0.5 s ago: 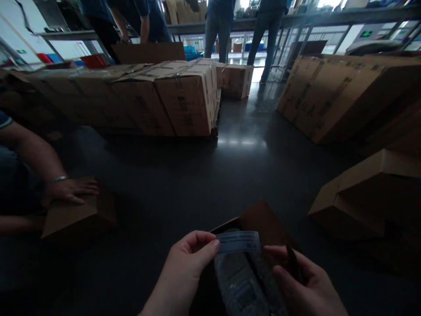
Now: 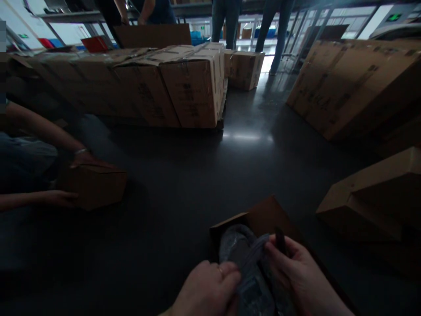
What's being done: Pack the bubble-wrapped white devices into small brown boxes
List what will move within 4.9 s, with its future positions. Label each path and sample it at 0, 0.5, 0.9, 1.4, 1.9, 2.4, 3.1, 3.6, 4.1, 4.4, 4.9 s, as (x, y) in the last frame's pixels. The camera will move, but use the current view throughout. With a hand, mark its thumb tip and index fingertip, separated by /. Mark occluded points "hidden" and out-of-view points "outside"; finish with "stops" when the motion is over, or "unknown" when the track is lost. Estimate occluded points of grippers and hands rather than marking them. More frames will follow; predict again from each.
bubble-wrapped white device: (247, 272) (242, 279) (241, 279) (241, 278) (241, 279) (240, 279) (240, 279) (242, 279) (245, 279) stops
printed label sticker: (253, 256) (237, 261) (236, 263) (235, 265) (233, 266) (231, 265) (231, 265) (233, 265) (236, 263) stops
thin dark hand tool: (281, 241) (261, 255) (260, 257) (260, 263) (257, 262) (255, 260) (254, 260) (254, 261) (253, 256) (253, 253) (252, 252)
left hand: (230, 288)/(233, 270) (217, 286)/(219, 281) (218, 289)/(220, 284) (218, 284)/(220, 280) (215, 279)/(221, 271) (214, 279)/(221, 271) (215, 280)/(221, 271) (224, 289)/(226, 269) (228, 288)/(227, 269) stops
right hand: (265, 246)/(264, 245) (248, 254)/(252, 264) (249, 256)/(253, 265) (249, 257)/(251, 267) (246, 257)/(246, 264) (244, 257)/(244, 264) (244, 258)/(245, 265) (245, 258)/(246, 267) (246, 255)/(245, 262) (247, 254)/(246, 259) (247, 253)/(246, 258)

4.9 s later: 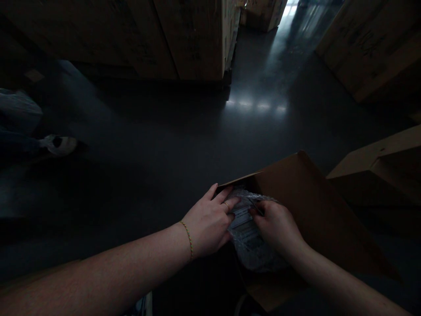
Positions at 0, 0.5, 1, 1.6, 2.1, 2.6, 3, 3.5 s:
thin dark hand tool: (259, 209) (259, 205) (282, 201) hidden hidden hidden hidden hidden
left hand: (236, 236)/(234, 220) (244, 220)/(250, 209) (244, 228)/(254, 208) (251, 233)/(261, 216) (248, 235)/(260, 212) (234, 227)/(254, 209) (233, 219)/(236, 191) (224, 225)/(231, 191)
right hand: (254, 209)/(252, 214) (257, 209)/(258, 214) (274, 203)/(270, 212) (274, 193)/(274, 197) (275, 196)/(274, 199) (269, 189)/(269, 194) (252, 217)/(255, 207) (254, 216)/(251, 204)

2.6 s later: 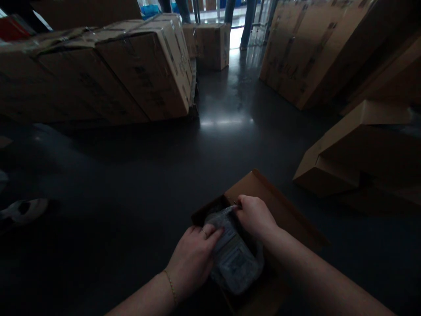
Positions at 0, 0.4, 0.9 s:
left hand: (209, 254)/(226, 230) (211, 245)/(209, 217) (203, 254)/(205, 217)
right hand: (237, 206)/(239, 210) (229, 237)/(230, 226) (230, 236)/(227, 224)

